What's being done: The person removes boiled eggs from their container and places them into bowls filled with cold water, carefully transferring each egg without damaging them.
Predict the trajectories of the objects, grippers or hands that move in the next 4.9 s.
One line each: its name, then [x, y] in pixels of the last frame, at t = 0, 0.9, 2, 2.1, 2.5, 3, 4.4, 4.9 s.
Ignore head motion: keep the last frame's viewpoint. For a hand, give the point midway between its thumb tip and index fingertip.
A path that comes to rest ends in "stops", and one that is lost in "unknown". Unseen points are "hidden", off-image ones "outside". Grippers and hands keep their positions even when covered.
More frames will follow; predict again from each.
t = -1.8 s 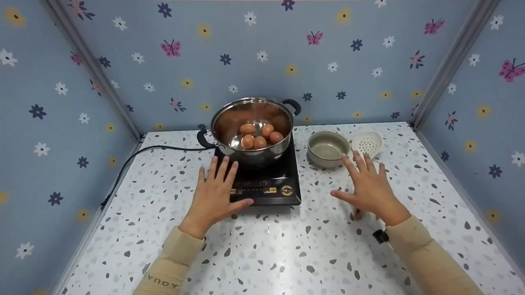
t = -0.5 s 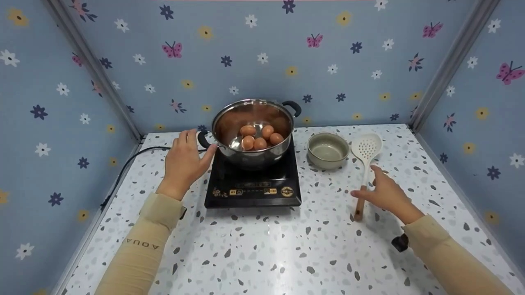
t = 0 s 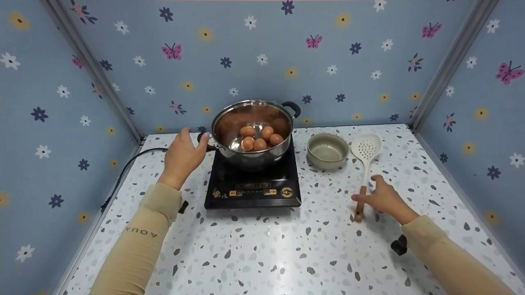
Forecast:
white slotted spoon with wooden handle: [366, 166] [365, 166] [369, 166] [369, 166] [370, 166] [371, 165] [360, 136] [347, 125]
left hand: [192, 128] [199, 135] stops
right hand: [356, 182] [350, 199] [364, 184] [366, 184] [373, 180] [378, 179] [383, 158] [378, 147]

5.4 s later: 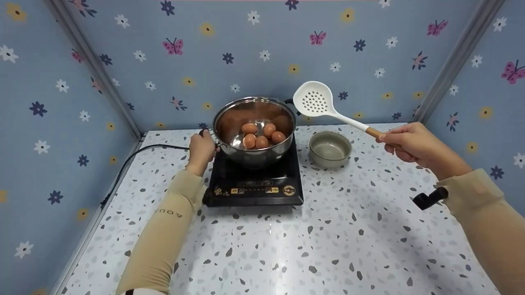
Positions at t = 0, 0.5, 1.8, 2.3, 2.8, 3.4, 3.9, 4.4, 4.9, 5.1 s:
white slotted spoon with wooden handle: [337, 116] [322, 113] [290, 111] [283, 115] [278, 116] [268, 124] [263, 131] [265, 137] [265, 142] [265, 143]
brown egg: [249, 141] [249, 141] [249, 141] [249, 141] [249, 141] [249, 141] [245, 143] [241, 144] [236, 146] [234, 145]
right hand: [372, 136] [356, 126] [321, 111] [310, 113] [303, 115] [293, 120] [292, 123] [294, 125] [295, 129] [296, 131]

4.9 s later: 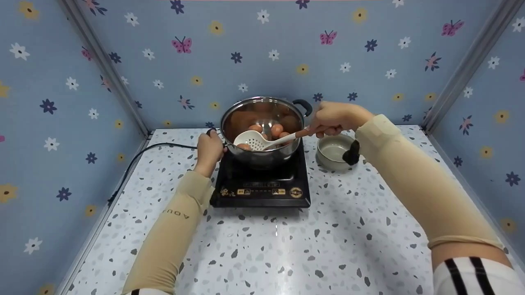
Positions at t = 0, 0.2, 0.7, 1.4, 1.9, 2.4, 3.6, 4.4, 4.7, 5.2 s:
white slotted spoon with wooden handle: [273, 143] [272, 144] [271, 136] [285, 121] [299, 116] [311, 113] [348, 108] [363, 120] [366, 124] [366, 135]
brown egg: [244, 147] [241, 145] [242, 134] [255, 117] [268, 109] [281, 106] [319, 97] [334, 109] [337, 113] [338, 126]
right hand: [304, 130] [305, 132] [306, 128] [319, 118] [333, 113] [347, 113] [386, 111] [397, 122] [399, 127] [400, 138]

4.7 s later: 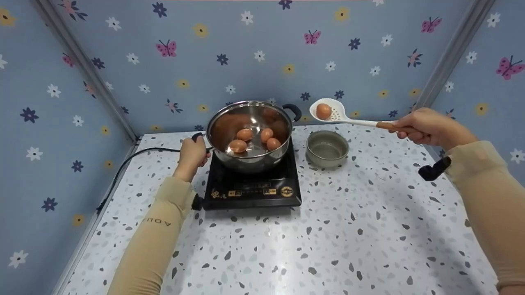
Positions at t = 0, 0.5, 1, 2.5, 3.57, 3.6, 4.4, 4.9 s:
white slotted spoon with wooden handle: [352, 121] [353, 132] [354, 145] [355, 145] [359, 113] [359, 112] [334, 99] [313, 102]
brown egg: [323, 111] [325, 124] [326, 137] [319, 154] stops
right hand: [384, 123] [385, 134] [386, 146] [382, 146] [390, 119] [390, 118] [371, 106] [351, 106]

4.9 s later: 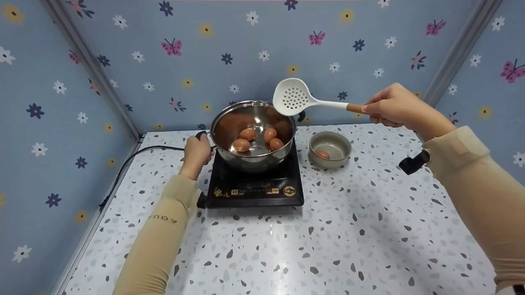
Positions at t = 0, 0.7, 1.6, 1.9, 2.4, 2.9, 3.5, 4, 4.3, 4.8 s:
white slotted spoon with wooden handle: [317, 102] [293, 116] [281, 127] [278, 129] [271, 136] [267, 144] [265, 148] [264, 145] [264, 144] [270, 138]
brown egg: [241, 145] [241, 145] [241, 145] [241, 145] [234, 151] [233, 153] [230, 149] [229, 141] [230, 139] [237, 131]
right hand: [355, 107] [322, 117] [305, 126] [302, 130] [296, 133] [296, 134] [299, 137] [298, 138] [298, 139] [305, 137]

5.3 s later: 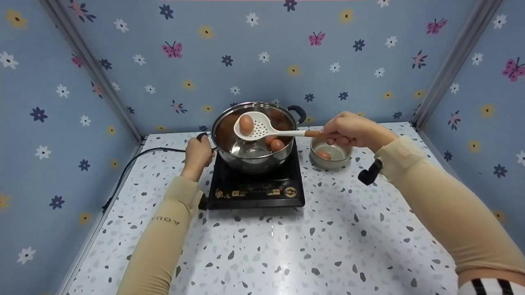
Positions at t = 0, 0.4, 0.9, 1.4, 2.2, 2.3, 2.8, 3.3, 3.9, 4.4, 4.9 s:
white slotted spoon with wooden handle: [279, 133] [285, 128] [297, 124] [310, 119] [327, 116] [330, 116] [338, 116] [348, 117] [352, 127] [356, 138] [358, 146]
brown egg: [246, 125] [254, 119] [265, 113] [278, 107] [297, 103] [299, 102] [308, 102] [317, 101] [323, 112] [326, 124] [329, 134]
right hand: [315, 133] [324, 130] [334, 126] [347, 122] [364, 120] [366, 120] [375, 120] [384, 121] [389, 132] [392, 142] [396, 151]

